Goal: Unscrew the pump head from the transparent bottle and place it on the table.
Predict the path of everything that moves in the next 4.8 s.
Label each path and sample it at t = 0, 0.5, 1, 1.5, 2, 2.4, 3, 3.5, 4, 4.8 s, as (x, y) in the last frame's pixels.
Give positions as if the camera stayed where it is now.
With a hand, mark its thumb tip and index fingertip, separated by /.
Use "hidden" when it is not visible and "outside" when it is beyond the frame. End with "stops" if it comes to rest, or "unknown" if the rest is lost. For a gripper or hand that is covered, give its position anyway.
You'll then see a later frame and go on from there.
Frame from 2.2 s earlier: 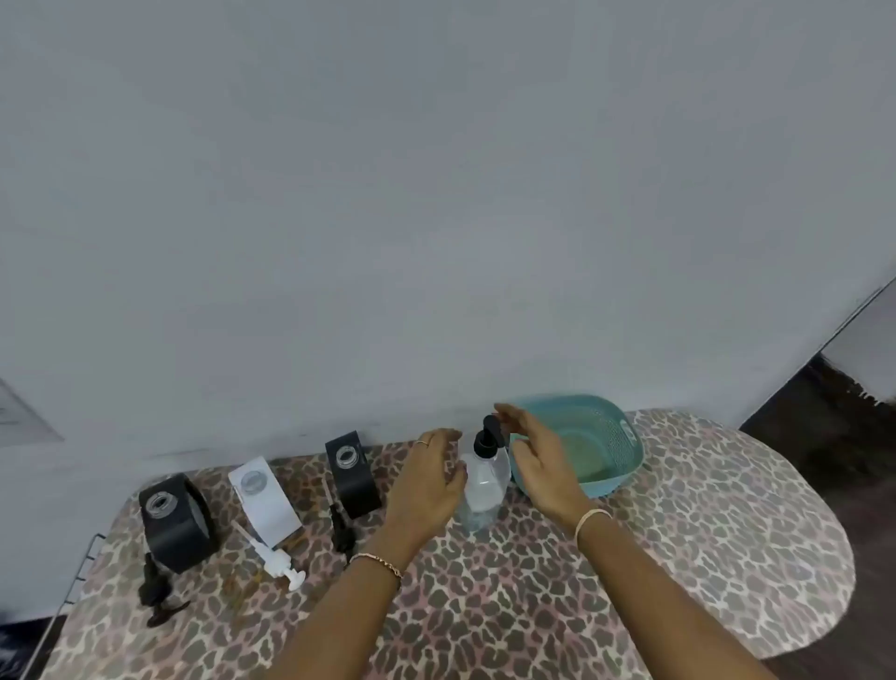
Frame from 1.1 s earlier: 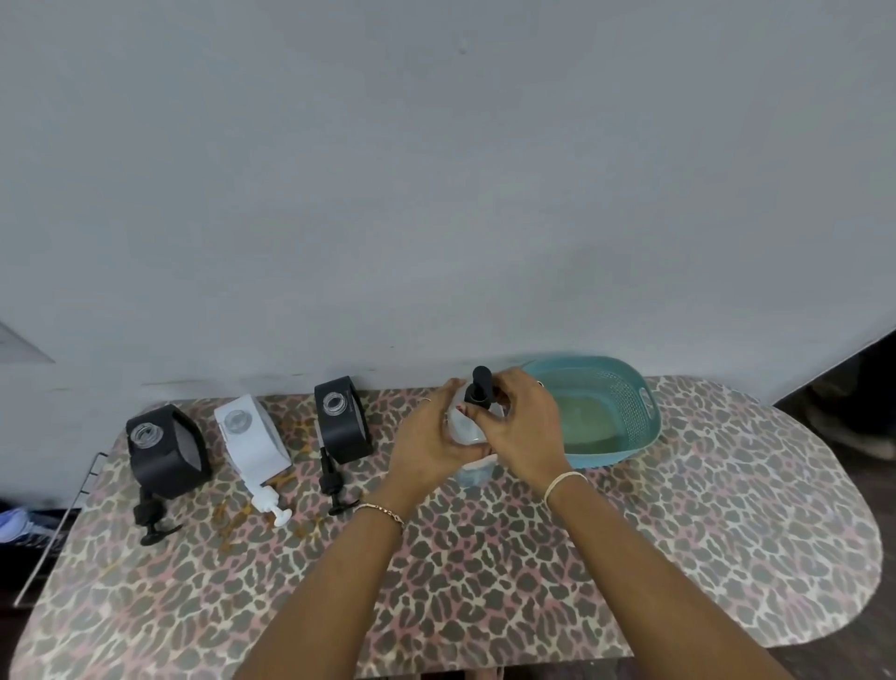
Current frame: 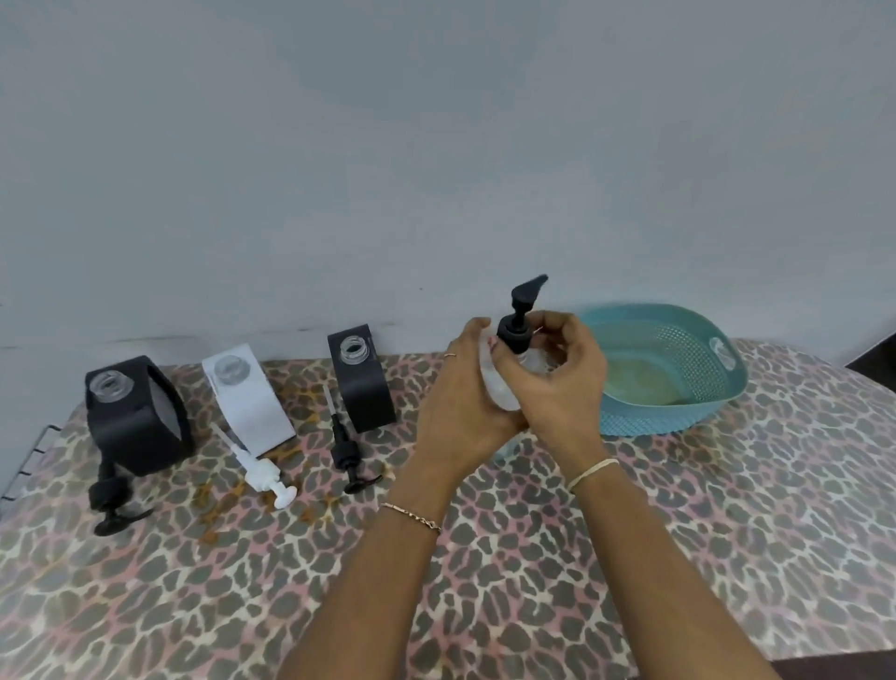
black pump head with long tube: (515, 328) (514, 329) (515, 330) (512, 331) (516, 331) (516, 327) (592, 230) (829, 165) (851, 378) (657, 450)
transparent plastic bottle: (504, 394) (503, 433) (502, 438) (505, 444) (502, 434) (504, 431) (505, 428) (504, 425) (505, 433) (505, 423)
left hand: (547, 406)/(498, 325) (557, 406)/(505, 320) (549, 400)/(495, 316) (558, 409)/(505, 335) (550, 402)/(492, 320) (549, 397)/(480, 307) (553, 409)/(492, 322) stops
right hand: (493, 342)/(524, 320) (497, 339)/(527, 320) (490, 332)/(527, 315) (476, 341)/(513, 315) (501, 338)/(514, 318) (490, 330)/(519, 303) (555, 242)/(566, 218) (778, 157)/(767, 137) (813, 357)/(825, 345) (640, 446)/(688, 428)

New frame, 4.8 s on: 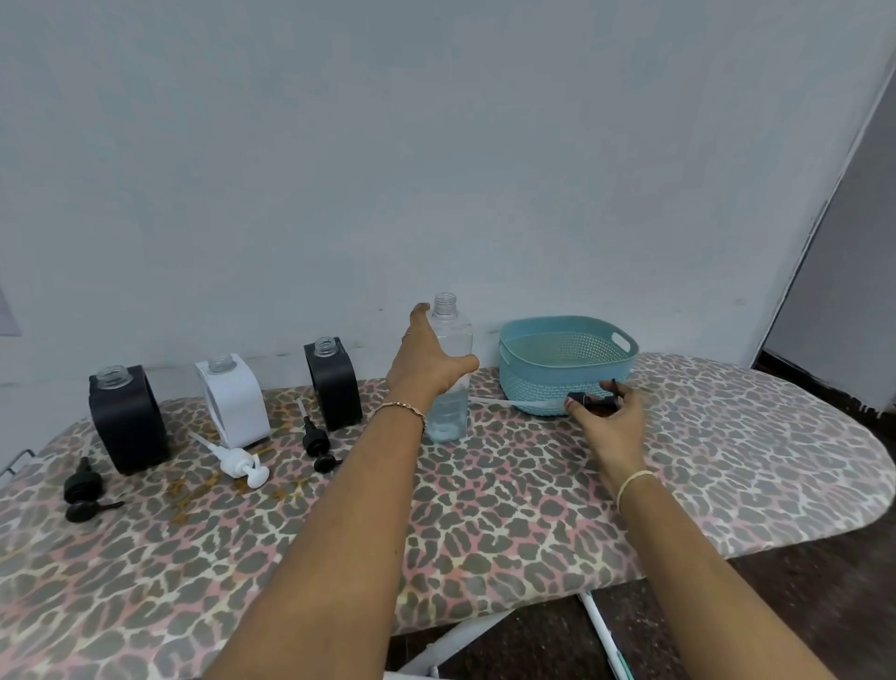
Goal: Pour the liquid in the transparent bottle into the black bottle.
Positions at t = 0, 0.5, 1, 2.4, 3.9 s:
black pump head with long tube: (578, 402) (569, 424) (571, 423) (559, 432) (559, 432)
transparent plastic bottle: (448, 374) (448, 372) (448, 372) (448, 367) (476, 396)
black square bottle: (333, 383) (333, 383) (333, 383) (333, 376) (389, 414)
left hand: (476, 361)/(434, 310) (474, 360)/(432, 308) (476, 362)/(434, 310) (366, 369)/(317, 357) (411, 420)/(371, 367)
right hand: (564, 400)/(600, 385) (557, 433)/(575, 415) (546, 415)/(585, 396) (413, 368)/(465, 345) (478, 412)/(470, 363)

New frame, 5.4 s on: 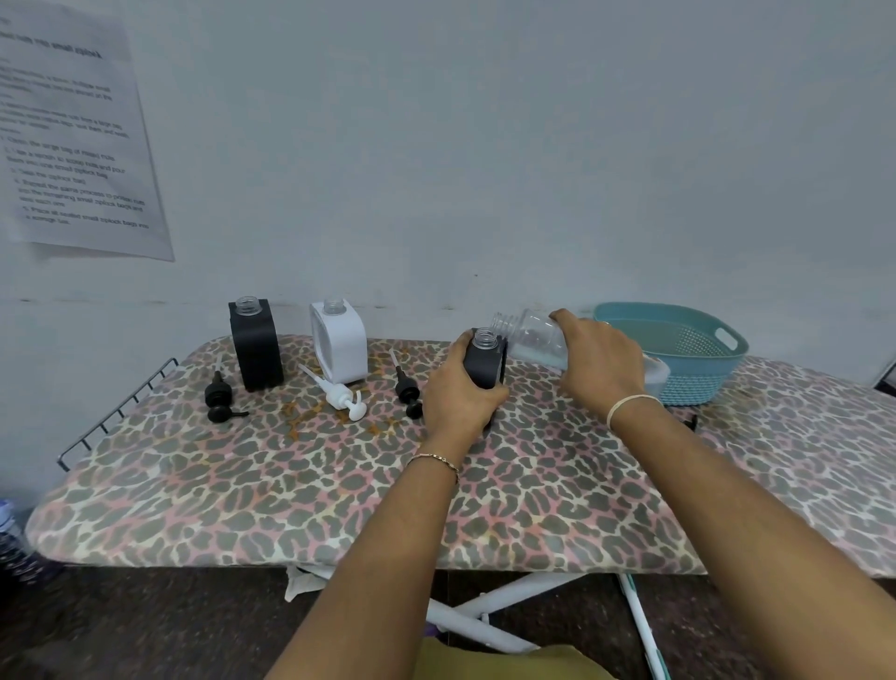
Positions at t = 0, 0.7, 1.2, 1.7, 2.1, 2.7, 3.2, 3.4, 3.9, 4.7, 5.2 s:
transparent plastic bottle: (577, 351) (582, 345) (583, 342) (585, 340) stops
right hand: (587, 359)/(558, 315) (584, 351)/(557, 311) (588, 347)/(558, 314) (589, 342)/(559, 310) stops

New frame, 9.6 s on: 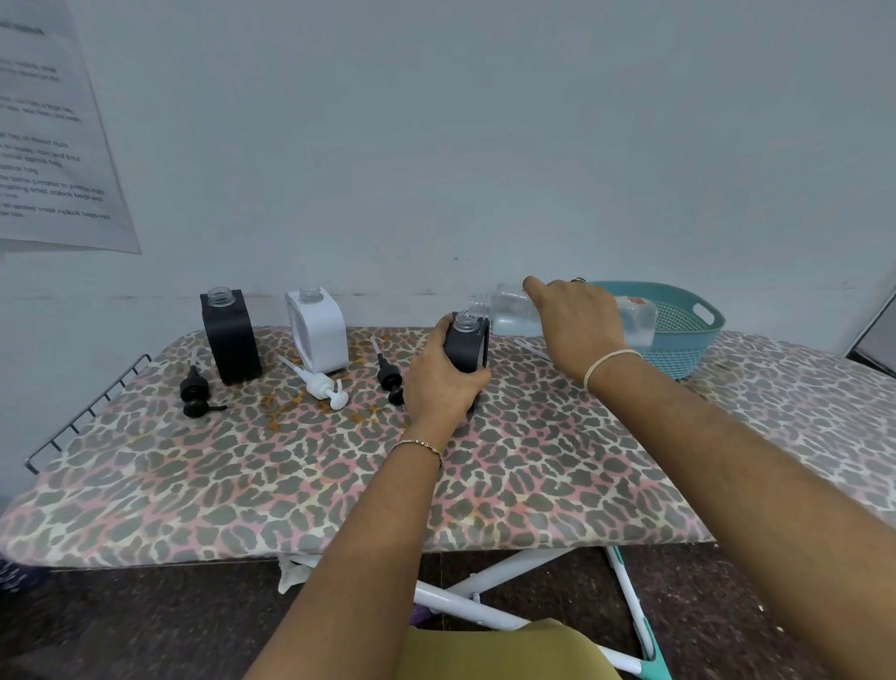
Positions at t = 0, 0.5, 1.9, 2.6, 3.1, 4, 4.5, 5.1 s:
transparent plastic bottle: (564, 314) (564, 313) (564, 315) (561, 326) (561, 334) (562, 327) (564, 322) (566, 319)
left hand: (485, 369)/(449, 311) (485, 369)/(449, 312) (449, 327)/(451, 312) (489, 361)/(458, 315) (467, 363)/(454, 316) (458, 360)/(455, 315) stops

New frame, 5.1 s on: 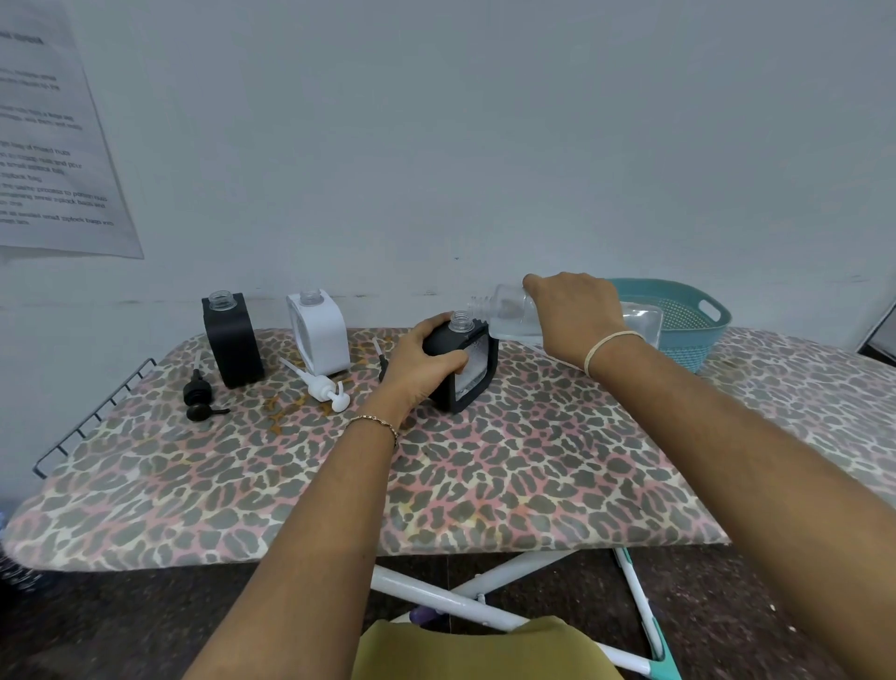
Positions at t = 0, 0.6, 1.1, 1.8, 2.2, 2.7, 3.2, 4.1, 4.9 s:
transparent plastic bottle: (567, 318) (566, 315) (566, 314) (567, 312) (567, 311) (567, 311) (567, 311) (562, 332) (550, 338)
right hand: (562, 311)/(536, 290) (563, 306)/(535, 288) (561, 306)/(534, 287) (556, 303)/(530, 284) (556, 303)/(529, 284) (557, 302)/(530, 282) (557, 302)/(531, 285) (559, 338)/(535, 303) (523, 338)/(561, 304)

